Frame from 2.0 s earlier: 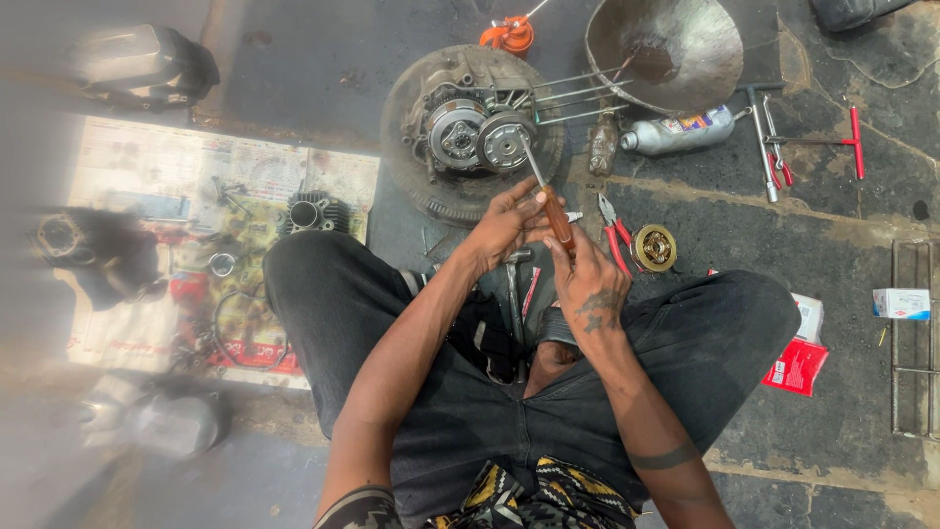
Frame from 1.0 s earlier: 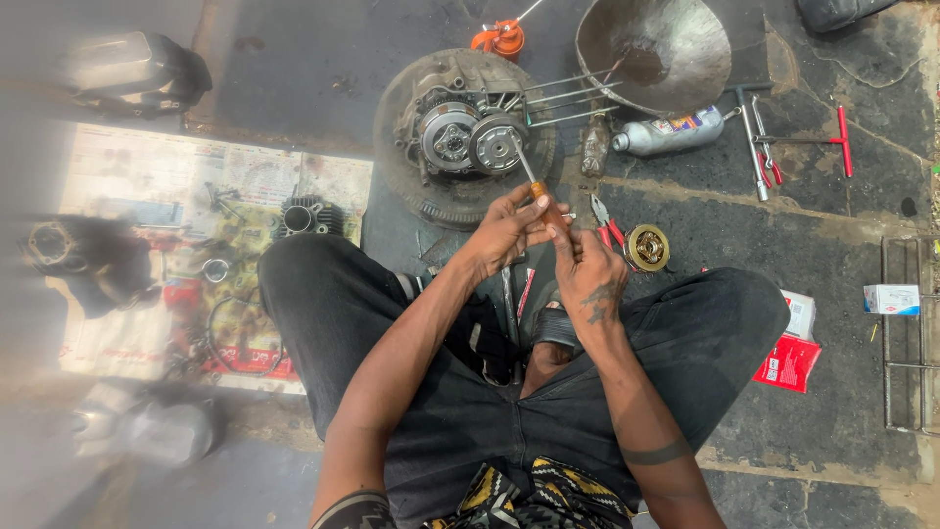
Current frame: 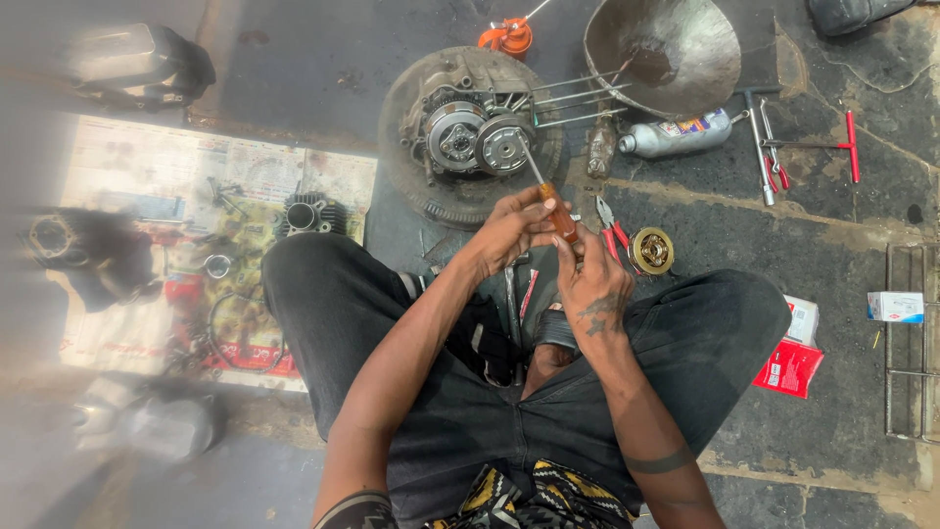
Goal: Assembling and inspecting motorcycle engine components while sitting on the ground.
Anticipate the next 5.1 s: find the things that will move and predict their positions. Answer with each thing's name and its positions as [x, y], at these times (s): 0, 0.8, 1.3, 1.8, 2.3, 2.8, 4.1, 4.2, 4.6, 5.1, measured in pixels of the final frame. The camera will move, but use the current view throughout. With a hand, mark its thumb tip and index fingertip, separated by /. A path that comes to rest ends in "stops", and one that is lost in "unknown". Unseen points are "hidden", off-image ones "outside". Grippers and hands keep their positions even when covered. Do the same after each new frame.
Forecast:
screwdriver with amber handle: [548, 193] [543, 193] [542, 192] [543, 192] [542, 189] [538, 189] [519, 202] [517, 202] [522, 200] [515, 217]
left hand: [550, 201]/[559, 190] [551, 200]/[539, 190] [549, 199]/[544, 186] [550, 195]/[545, 186] [547, 187]/[538, 179] [479, 161]/[496, 116] [495, 177]/[489, 118] [490, 166]/[489, 116] [506, 175]/[487, 119] [504, 167]/[485, 133]
right hand: [556, 242]/[577, 227] [547, 248]/[571, 248] [540, 244]/[567, 232] [539, 246]/[571, 210] [550, 246]/[559, 216] [539, 220]/[561, 203] [515, 230]/[535, 203] [510, 231]/[530, 205] [519, 223]/[528, 201] [513, 246]/[529, 213]

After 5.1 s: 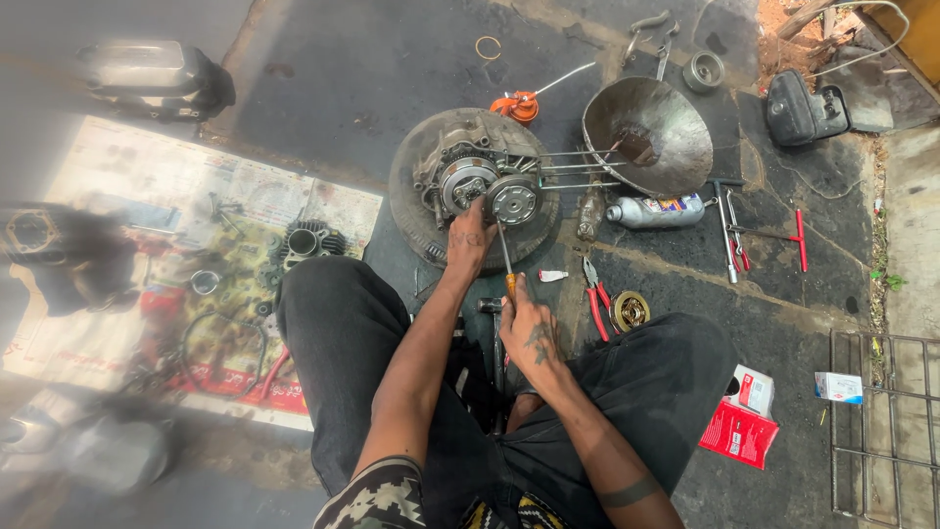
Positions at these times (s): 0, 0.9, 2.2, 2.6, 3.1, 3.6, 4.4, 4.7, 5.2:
screwdriver with amber handle: [510, 275] [511, 273] [522, 272] [520, 280] [531, 277] [528, 275] [543, 277] stops
left hand: [497, 228]/[483, 197] [500, 228]/[485, 206] [498, 230]/[482, 212] [483, 214]/[501, 179] [484, 211]/[487, 191] [478, 211]/[490, 179] [528, 228]/[524, 223] [524, 227]/[524, 223] [485, 214]/[509, 177]
right hand: [506, 301]/[522, 272] [507, 298]/[524, 273] [518, 286]/[516, 284] [517, 297]/[528, 293] [525, 296]/[538, 279] [532, 287]/[535, 283] [543, 302]/[554, 277] [543, 306]/[545, 277] [540, 293]/[553, 271]

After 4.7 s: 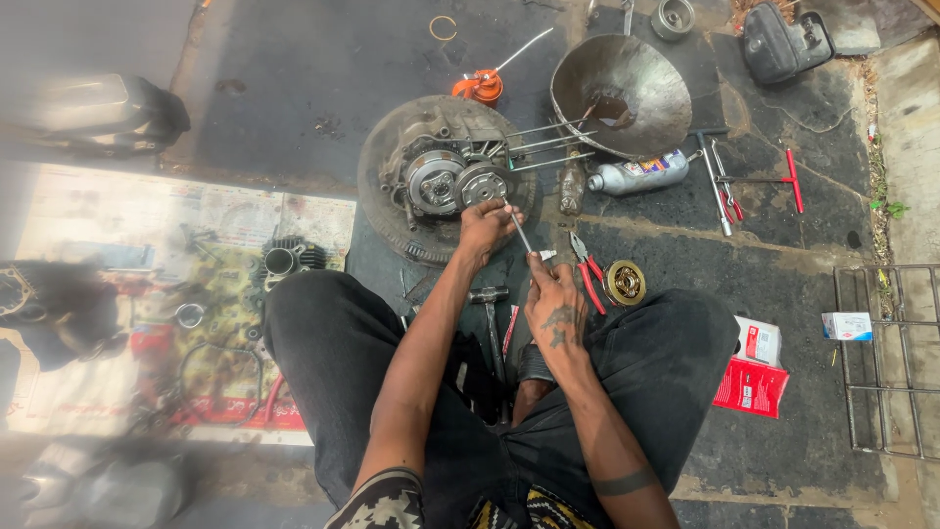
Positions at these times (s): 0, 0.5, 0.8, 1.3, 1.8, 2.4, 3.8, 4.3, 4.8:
screwdriver with amber handle: [530, 254] [528, 256] [530, 253] [537, 253] [525, 245] [522, 241] [539, 205] [549, 191] [526, 214]
left hand: [507, 207]/[507, 202] [463, 199]/[481, 158] [465, 199]/[476, 158] [468, 200]/[481, 155] [495, 196]/[481, 160] [499, 193]/[483, 159] [664, 502]/[657, 527] outside [584, 225]/[600, 208]
right hand: [533, 286]/[531, 256] [528, 272]/[539, 248] [528, 280]/[538, 251] [543, 260]/[543, 253] [524, 265]/[533, 244] [518, 264]/[525, 244] [536, 203]/[543, 214] [542, 211]/[555, 198] [519, 239]/[529, 218]

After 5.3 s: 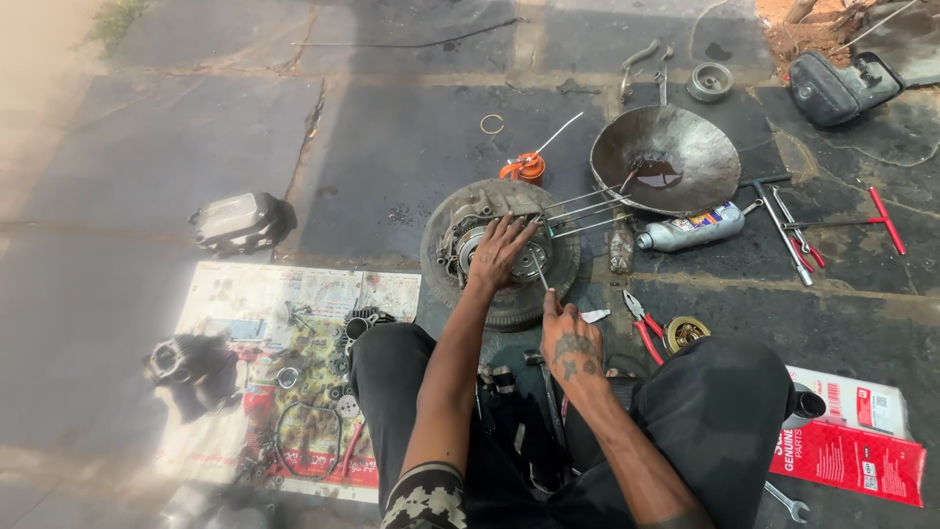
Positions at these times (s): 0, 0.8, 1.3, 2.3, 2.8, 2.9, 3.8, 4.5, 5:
screwdriver with amber handle: [549, 292] [542, 307] [546, 305] [558, 309] [555, 313] [556, 311] [560, 307] [569, 305] [579, 306]
left hand: [512, 271]/[533, 214] [513, 293]/[524, 234] [514, 294]/[526, 234] [534, 285]/[530, 232] [539, 268]/[524, 235] [537, 268]/[524, 236] [535, 267]/[525, 235] [521, 286]/[546, 233] [528, 284]/[542, 229]
right hand: [556, 326]/[556, 287] [542, 326]/[553, 300] [543, 327]/[550, 303] [559, 324]/[565, 303] [554, 327]/[561, 306] [553, 327]/[561, 307] [558, 317]/[564, 304] [570, 318]/[574, 300] [587, 313]/[581, 307]

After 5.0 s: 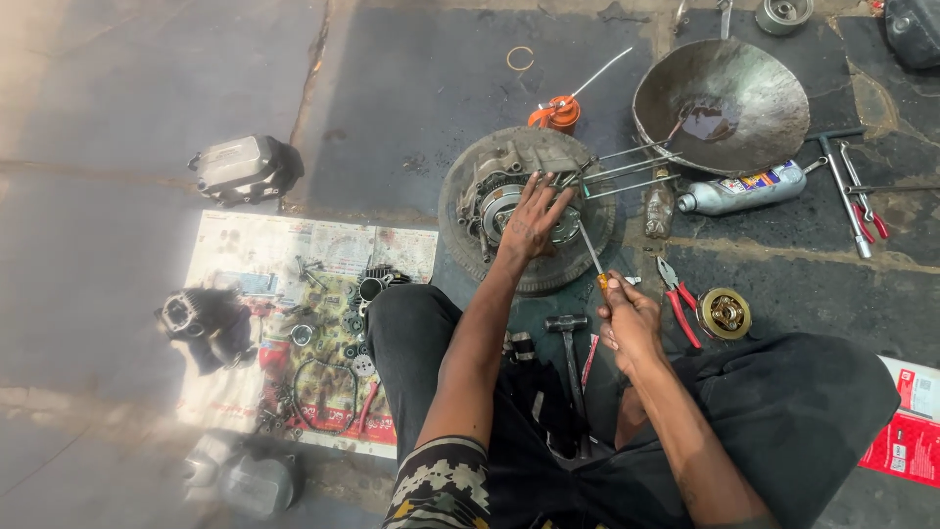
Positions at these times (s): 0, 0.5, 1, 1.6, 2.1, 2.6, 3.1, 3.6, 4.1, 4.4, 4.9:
screwdriver with amber handle: [602, 275] [596, 282] [594, 285] [602, 279] [592, 274] [601, 270] [595, 259] [601, 265] [583, 269] stops
left hand: [549, 245]/[571, 187] [550, 230]/[571, 196] [545, 255]/[569, 198] [560, 263]/[569, 190] [564, 261]/[567, 193] [565, 262]/[568, 194] [564, 262]/[565, 199] [572, 260]/[566, 193] [560, 258]/[542, 190] [549, 267]/[559, 189] [551, 264]/[557, 196]
right hand: [611, 284]/[604, 275] [589, 302]/[604, 278] [589, 300]/[601, 287] [623, 361]/[621, 346] [609, 370]/[614, 343] [609, 357]/[630, 336] [584, 322]/[620, 321] [585, 328]/[622, 322] [578, 343]/[603, 324] [592, 337]/[611, 323] [583, 354]/[606, 332]

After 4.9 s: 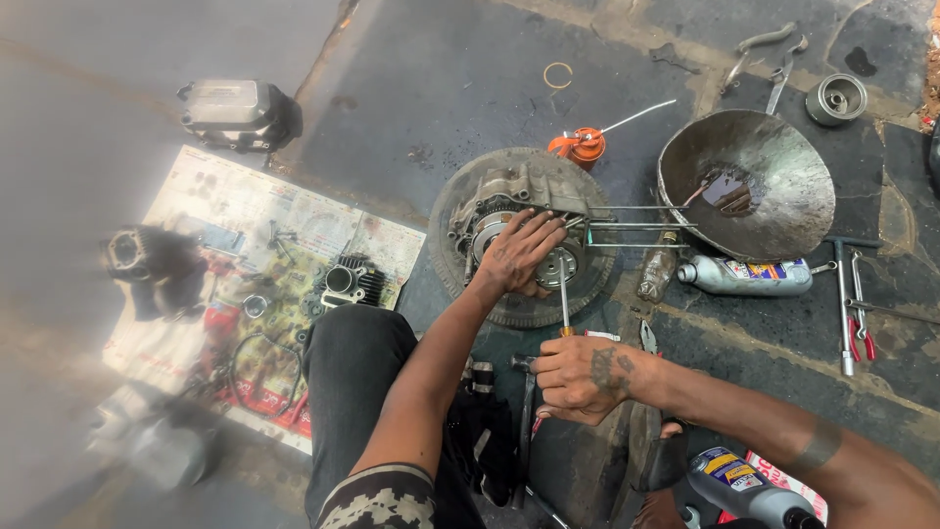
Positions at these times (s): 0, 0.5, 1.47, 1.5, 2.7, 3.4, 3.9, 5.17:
screwdriver with amber handle: [566, 326] [569, 325] [558, 322] [556, 324] [589, 369] [582, 364] [590, 360] [603, 356]
left hand: [540, 297]/[563, 229] [541, 301]/[558, 233] [542, 306]/[556, 235] [543, 306]/[556, 235] [568, 295]/[591, 243] [604, 294]/[590, 239] [602, 298]/[592, 246] [540, 304]/[615, 252]
right hand: [538, 417]/[568, 400] [553, 398]/[578, 392] [524, 378]/[551, 391] [523, 377]/[549, 390] [582, 395]/[596, 377] [573, 395]/[585, 374] [586, 394]/[593, 371] [596, 369]/[610, 349]

